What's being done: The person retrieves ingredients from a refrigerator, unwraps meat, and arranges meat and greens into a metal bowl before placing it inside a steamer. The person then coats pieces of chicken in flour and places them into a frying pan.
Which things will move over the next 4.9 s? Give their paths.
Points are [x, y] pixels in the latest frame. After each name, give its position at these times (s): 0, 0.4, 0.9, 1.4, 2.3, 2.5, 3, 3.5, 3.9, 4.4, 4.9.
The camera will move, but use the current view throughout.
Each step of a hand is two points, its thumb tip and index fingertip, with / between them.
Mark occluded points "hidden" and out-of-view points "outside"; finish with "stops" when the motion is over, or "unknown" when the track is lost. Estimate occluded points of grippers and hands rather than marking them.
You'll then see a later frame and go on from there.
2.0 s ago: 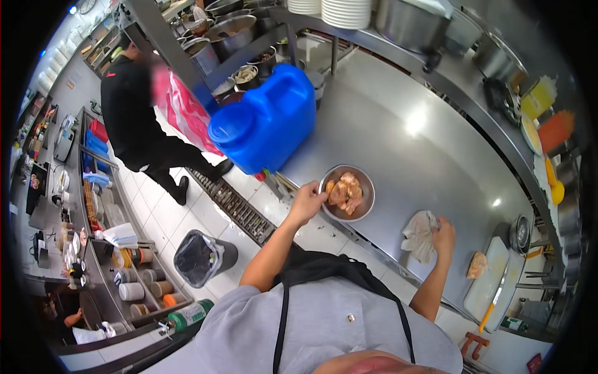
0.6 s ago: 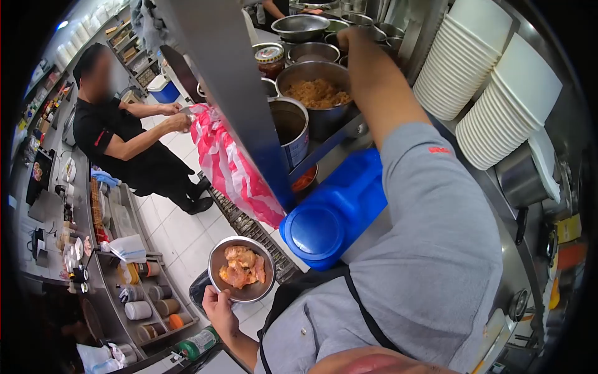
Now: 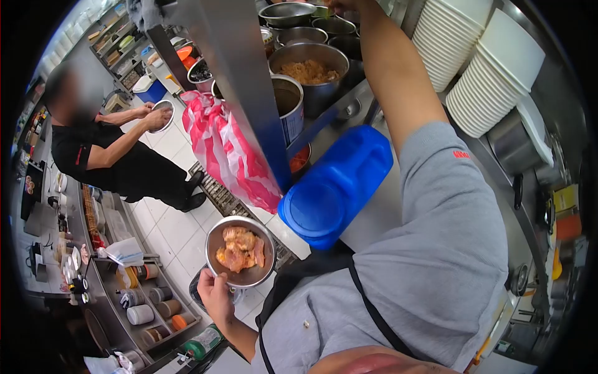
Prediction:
metal bowl with raw meat: [240, 252] [276, 276] [330, 306] [393, 334] [420, 312] [421, 307] [408, 297] [400, 302] [429, 291] [438, 294] [350, 322]
pinch of carrot and green vegetable strips: [324, 12] [331, 92] [328, 307] [397, 336] [420, 310] [421, 305] [408, 297] [399, 302] [429, 292] [438, 293] [343, 324]

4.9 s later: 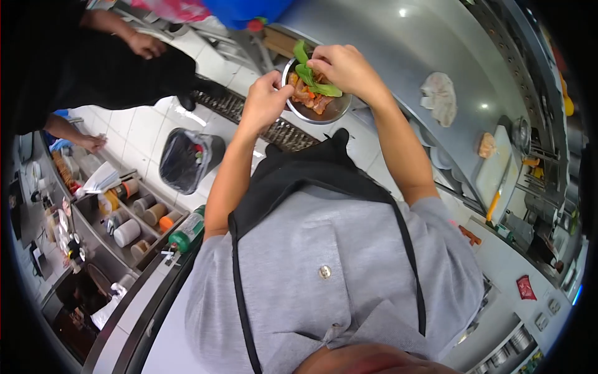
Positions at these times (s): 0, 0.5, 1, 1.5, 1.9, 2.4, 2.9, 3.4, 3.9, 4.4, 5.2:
metal bowl with raw meat: [317, 91] [319, 71] [357, 38] [290, 51] [246, 79] [190, 102] [144, 100] [115, 69] [128, 34] [149, 2] outside
pinch of carrot and green vegetable strips: [306, 94] [315, 73] [354, 35] [286, 52] [239, 82] [193, 107] [144, 83] [113, 70] [124, 36] [145, 1] outside
green bok choy: [308, 77] [322, 56] [367, 18] [292, 38] [237, 72] [182, 97] [137, 96] [110, 67] [124, 31] outside outside
left hand: [293, 88]/[287, 91] [297, 55]/[289, 56] [342, 14]/[335, 14] [276, 35]/[283, 35] [227, 70]/[233, 70] [170, 106]/[171, 107] [127, 107]/[124, 109] [104, 80]/[103, 80] [117, 40]/[113, 42] [137, 3]/[134, 2] outside
right hand: [323, 59]/[329, 58] [369, 49]/[370, 50] [410, 41]/[409, 46] [385, 25]/[386, 30] [400, 5]/[399, 8] [314, 8]/[311, 10] [123, 61]/[126, 56] [66, 40]/[69, 38] [125, 12]/[130, 10] outside outside

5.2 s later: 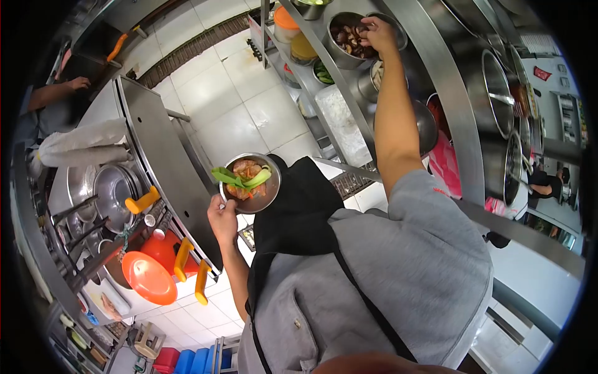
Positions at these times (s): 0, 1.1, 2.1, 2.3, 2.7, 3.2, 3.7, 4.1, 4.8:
metal bowl with raw meat: [249, 183] [372, 239] [488, 163] [499, 139] [499, 94] [487, 66] [475, 49] stops
pinch of carrot and green vegetable strips: [248, 191] [373, 249] [493, 166] [504, 141] [503, 99] [493, 74] [480, 51] hidden hidden
green bok choy: [240, 180] [371, 233] [491, 157] [502, 136] [501, 92] [489, 65] [476, 45] stops
dark mushroom: [360, 36] [378, 234] [489, 162] [499, 140] [499, 97] [487, 69] [475, 50] stops
left hand: [232, 203]/[230, 208] [366, 248]/[365, 251] [492, 159]/[490, 158] [492, 137]/[489, 133] [492, 106]/[488, 103] [483, 73]/[479, 71] [478, 64]/[474, 62] [484, 52]/[478, 49] [478, 49]/[478, 48]
right hand: [362, 33]/[361, 25] [407, 242]/[406, 236] [497, 171]/[498, 171] [506, 150]/[507, 150] [507, 105]/[508, 106] [495, 75]/[495, 76] [494, 68]/[494, 67] stops

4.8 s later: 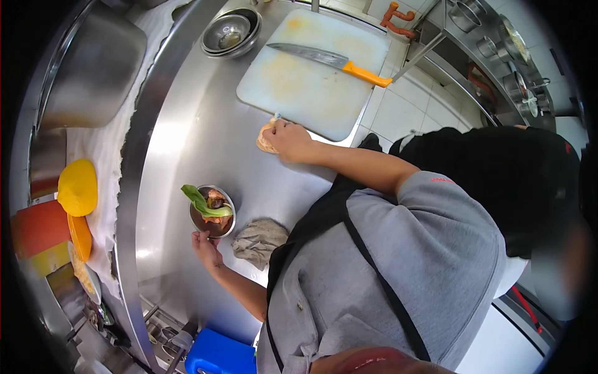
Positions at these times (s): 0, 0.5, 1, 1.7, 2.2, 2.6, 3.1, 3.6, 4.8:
metal bowl with raw meat: [212, 211] [218, 194] [259, 116] [356, 21] outside outside outside outside outside
pinch of carrot and green vegetable strips: hidden hidden hidden [366, 20] outside outside outside outside outside
green bok choy: [204, 206] [209, 188] [250, 109] [352, 13] outside outside outside outside outside
dark mushroom: [216, 201] [225, 184] [267, 107] [361, 21] outside outside outside outside outside
plastic-wrapped chicken portion: [270, 137] [274, 135] [345, 83] [415, 17] outside outside outside outside hidden
left hand: [206, 231]/[204, 233] [208, 213]/[203, 217] [247, 135]/[243, 137] [353, 20]/[353, 19] outside outside outside outside outside
right hand: [280, 144]/[274, 133] [287, 146]/[280, 133] [356, 82]/[351, 81] [420, 19]/[419, 17] outside outside outside outside unknown

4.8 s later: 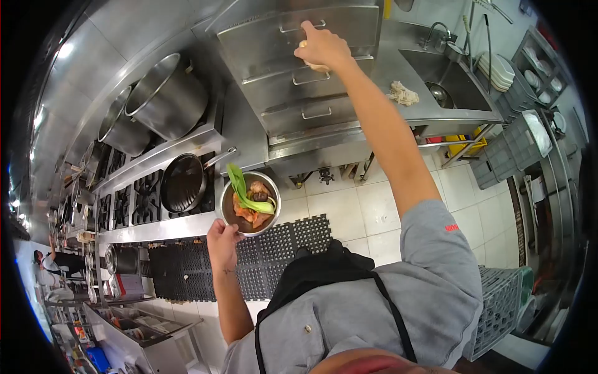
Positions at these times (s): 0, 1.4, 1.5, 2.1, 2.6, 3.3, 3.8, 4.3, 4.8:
metal bowl with raw meat: [249, 203] [198, 92] [237, 84] [284, 29] [284, 29] hidden hidden hidden hidden
green bok choy: [244, 195] [193, 77] [231, 67] hidden hidden hidden hidden hidden hidden
dark mushroom: [260, 196] [211, 83] hidden hidden hidden hidden hidden hidden hidden
plastic-wrapped chicken portion: [314, 58] [380, 165] [380, 167] [343, 163] [341, 161] [327, 45] [208, 206] [163, 321] [157, 336]
steel steamer drawer: [301, 36] [336, 127] [336, 127] [334, 129] [326, 122] [301, 33] [306, 37] stops
left hand: [233, 225]/[229, 226] [155, 104]/[156, 103] [188, 87]/[193, 86] [126, 167]/[127, 157] [192, 259]/[195, 260] [198, 252]/[198, 251] [198, 261]/[201, 243] [159, 315]/[162, 314] [152, 334]/[155, 332]
right hand: [303, 51]/[307, 32] [376, 164]/[381, 133] [376, 164]/[381, 133] [340, 152]/[341, 133] [342, 136]/[350, 129] [315, 27]/[318, 23] [220, 174]/[229, 173] [179, 253]/[185, 253] [185, 247]/[187, 243]

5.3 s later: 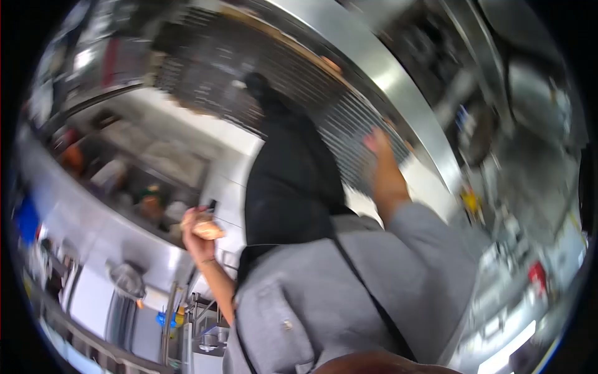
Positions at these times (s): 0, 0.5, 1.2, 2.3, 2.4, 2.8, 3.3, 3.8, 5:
plastic-wrapped chicken portion: [206, 229] [100, 116] [70, 85] hidden hidden hidden hidden hidden hidden
left hand: [190, 218]/[192, 208] [95, 117]/[88, 102] [64, 90]/[64, 83] unknown
right hand: [369, 124]/[369, 127] [97, 107]/[97, 103] [71, 81]/[70, 73] unknown

